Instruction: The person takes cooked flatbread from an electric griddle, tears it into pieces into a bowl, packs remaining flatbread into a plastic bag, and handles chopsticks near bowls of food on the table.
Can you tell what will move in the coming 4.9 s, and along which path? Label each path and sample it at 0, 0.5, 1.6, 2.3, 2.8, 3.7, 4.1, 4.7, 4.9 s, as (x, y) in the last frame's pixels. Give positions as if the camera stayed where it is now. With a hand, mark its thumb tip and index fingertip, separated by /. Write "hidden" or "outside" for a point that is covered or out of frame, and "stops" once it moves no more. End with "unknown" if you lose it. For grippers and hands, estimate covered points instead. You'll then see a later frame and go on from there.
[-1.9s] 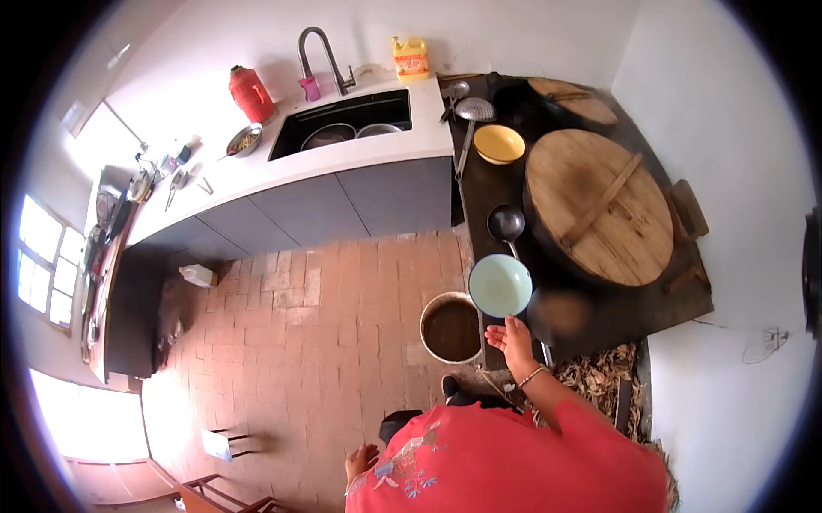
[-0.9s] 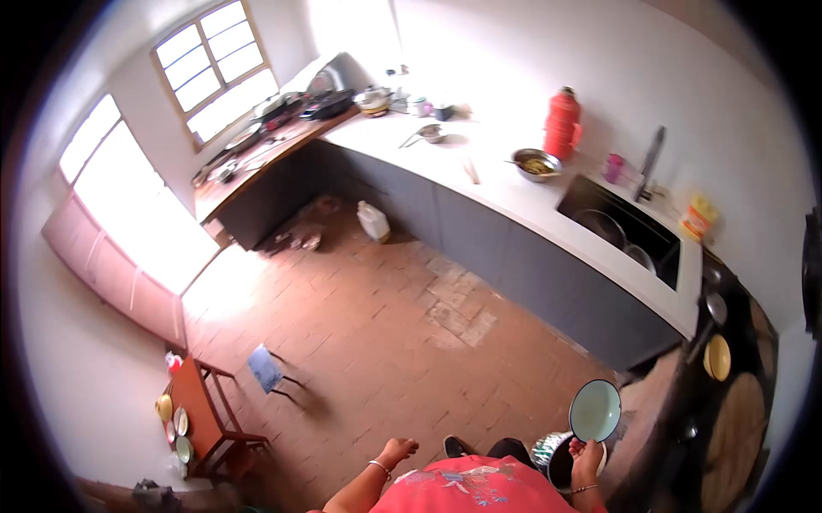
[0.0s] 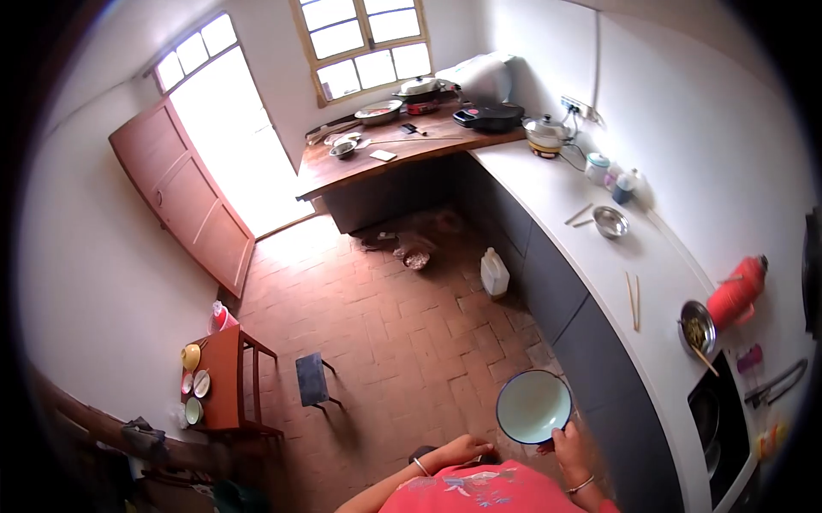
pale green enamel bowl: (534, 407) (435, 302) (366, 186) (368, 166) (407, 147) (416, 141) stops
left hand: (492, 448)/(493, 454) (432, 353)/(436, 359) (371, 213)/(376, 219) (358, 181)/(362, 183) (399, 158)/(400, 160) (408, 150)/(410, 153) (427, 149)/(431, 156) (446, 131)/(448, 134) (449, 128)/(452, 131)
right hand: (556, 429)/(551, 428) (460, 318)/(458, 319) (381, 192)/(382, 196) (377, 177)/(379, 181) (448, 174)/(447, 176) (463, 140)/(463, 139) (465, 118)/(464, 112) (469, 121)/(464, 118) (469, 121)/(465, 119)

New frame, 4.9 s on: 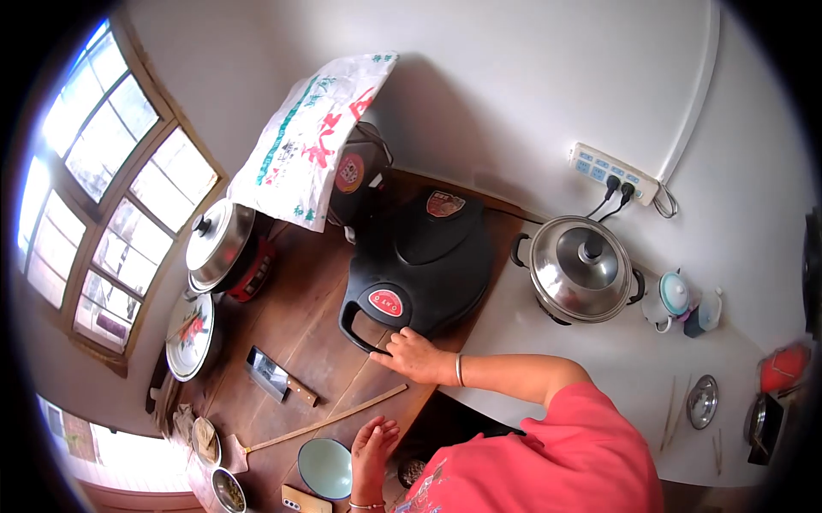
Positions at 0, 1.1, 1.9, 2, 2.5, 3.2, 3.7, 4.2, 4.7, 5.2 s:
black electric griddle lid: (421, 263) (418, 270) (418, 270) (418, 270) (419, 268) (384, 184) (378, 181) stops
flatbread wedge: hidden hidden hidden hidden hidden (366, 273) (373, 263) (398, 268) (390, 255) (386, 239)
left hand: (377, 429)/(382, 420) (383, 396)/(387, 390) (378, 396)/(383, 390) (378, 393)/(384, 387) (368, 405)/(373, 398) (366, 385)/(372, 379) (394, 301)/(403, 282) (399, 285)/(405, 279) (398, 283)/(397, 275) (388, 273)/(388, 270)
right hand: (396, 361)/(377, 354) (639, 195)/(644, 212) (542, 235)/(545, 223) (450, 329)/(438, 308) (403, 360)/(382, 355) (405, 204)/(385, 176) (406, 194)/(386, 166) (412, 190)/(396, 162) stops

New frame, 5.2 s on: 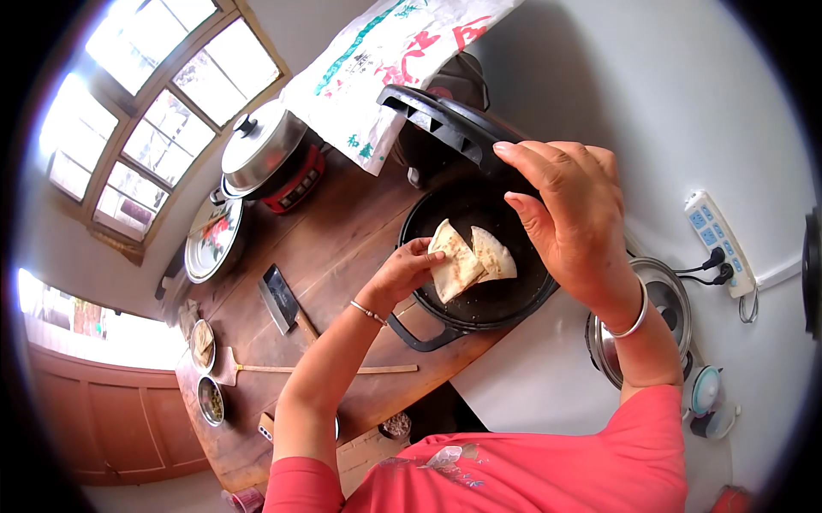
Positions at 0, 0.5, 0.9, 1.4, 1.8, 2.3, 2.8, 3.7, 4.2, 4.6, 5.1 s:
black electric griddle lid: (462, 131) (464, 129) (461, 129) (461, 126) (464, 128) (462, 130) (465, 133) (458, 250) (452, 261) (452, 269) (452, 269)
flatbread wedge: (453, 262) (454, 253) (454, 257) (454, 260) (472, 228) (472, 228) (472, 228) hidden hidden hidden hidden
flatbread wedge: (495, 256) (495, 256) (495, 256) (495, 256) (503, 266) (492, 275) (465, 246) (313, 354) (282, 403) (278, 421) (287, 431)
left hand: (442, 251)/(444, 244) (445, 251)/(441, 236) (443, 257)/(440, 243) (434, 259)/(434, 237) (501, 258)/(518, 238) (494, 270)/(510, 249) (464, 244)/(459, 236) (292, 356)/(302, 339) (266, 412)/(269, 391) (271, 433)/(272, 417) (278, 436)/(279, 427)
right hand: (520, 193)/(513, 149) (521, 189)/(513, 146) (522, 188)/(515, 144) (523, 184)/(517, 146) (527, 185)/(518, 145) (526, 190)/(516, 148) (521, 190)/(514, 150) (421, 348)/(397, 334) (418, 361)/(394, 348) (307, 434)/(304, 414) (306, 439)/(305, 430)

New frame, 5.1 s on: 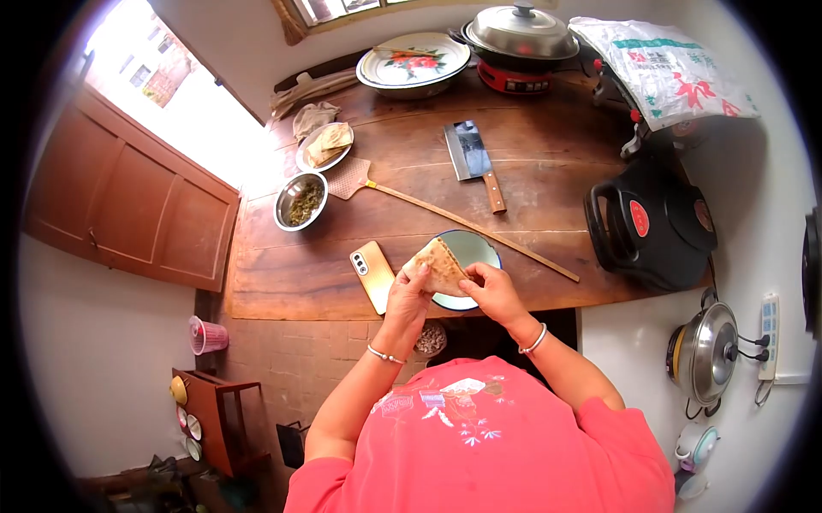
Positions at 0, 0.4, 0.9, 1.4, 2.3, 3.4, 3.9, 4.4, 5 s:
flatbread wedge: (438, 267) (434, 267) (433, 260) (458, 269) (452, 271) (455, 266) (467, 269) (467, 260) (453, 258)
left hand: (426, 265)/(427, 258) (431, 259)/(426, 253) (421, 250)/(416, 246) (441, 263)/(433, 254) (455, 269)/(445, 258) (442, 259)/(437, 252) (449, 260)/(447, 252) (448, 253)/(446, 248) (438, 255)/(436, 250)
right hand: (460, 285)/(462, 276) (469, 275)/(470, 270) (479, 265)/(479, 257) (465, 269)/(465, 253) (477, 265)/(475, 263) (476, 261)/(467, 250) (466, 273)/(463, 261) (474, 263)/(471, 257) (472, 265)/(471, 254)

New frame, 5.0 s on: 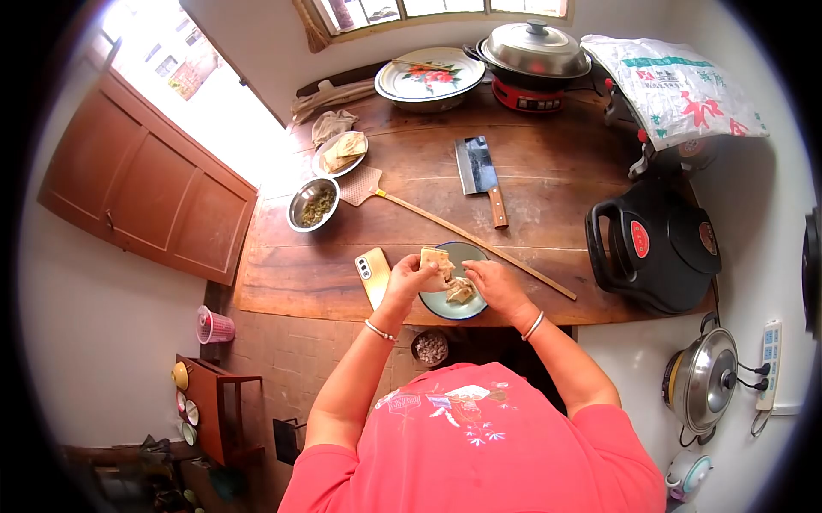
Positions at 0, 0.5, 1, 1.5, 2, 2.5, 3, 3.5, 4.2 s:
flatbread wedge: (437, 264) (448, 264) (448, 260) (446, 261) (444, 266) (452, 266) (447, 266) (453, 267) (460, 263)
left hand: (436, 264)/(435, 259) (448, 267)/(448, 257) (451, 262)/(452, 254) (445, 264)/(442, 254) (441, 275)/(439, 263) (454, 278)/(453, 269) (444, 277)/(441, 269) (448, 279)/(449, 263) (455, 274)/(451, 267)
right hand: (468, 275)/(467, 266) (457, 280)/(459, 273) (466, 277)/(466, 270) (476, 272)/(476, 271) (467, 273)/(467, 261) (466, 274)/(463, 265) (472, 274)/(473, 271) (462, 269)/(463, 258) (466, 256)/(463, 254)

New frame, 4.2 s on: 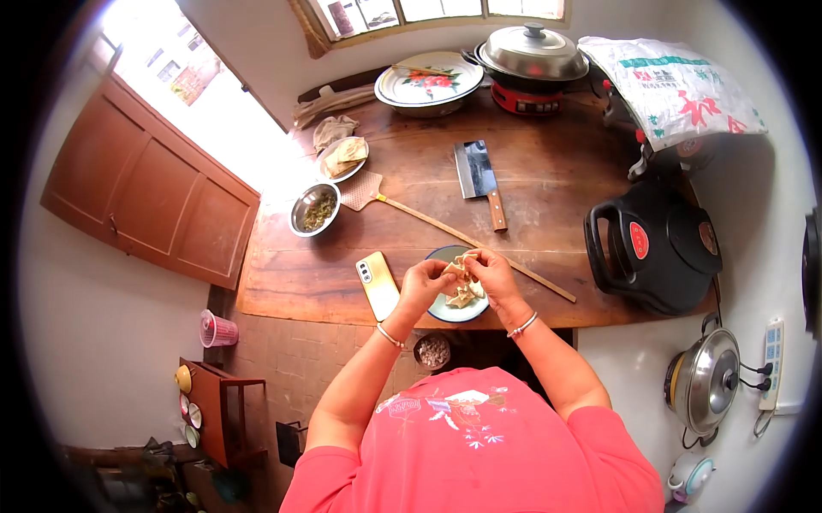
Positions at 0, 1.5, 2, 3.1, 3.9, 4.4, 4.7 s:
flatbread wedge: (459, 267) (455, 274) (456, 269) (445, 270) (449, 267) (428, 258) (428, 263)
left hand: (454, 277)/(450, 270) (454, 279)/(451, 270) (455, 283)/(452, 274) (443, 278)/(437, 270) (449, 275)/(445, 266) (433, 264)/(429, 257) (430, 268)/(427, 261)

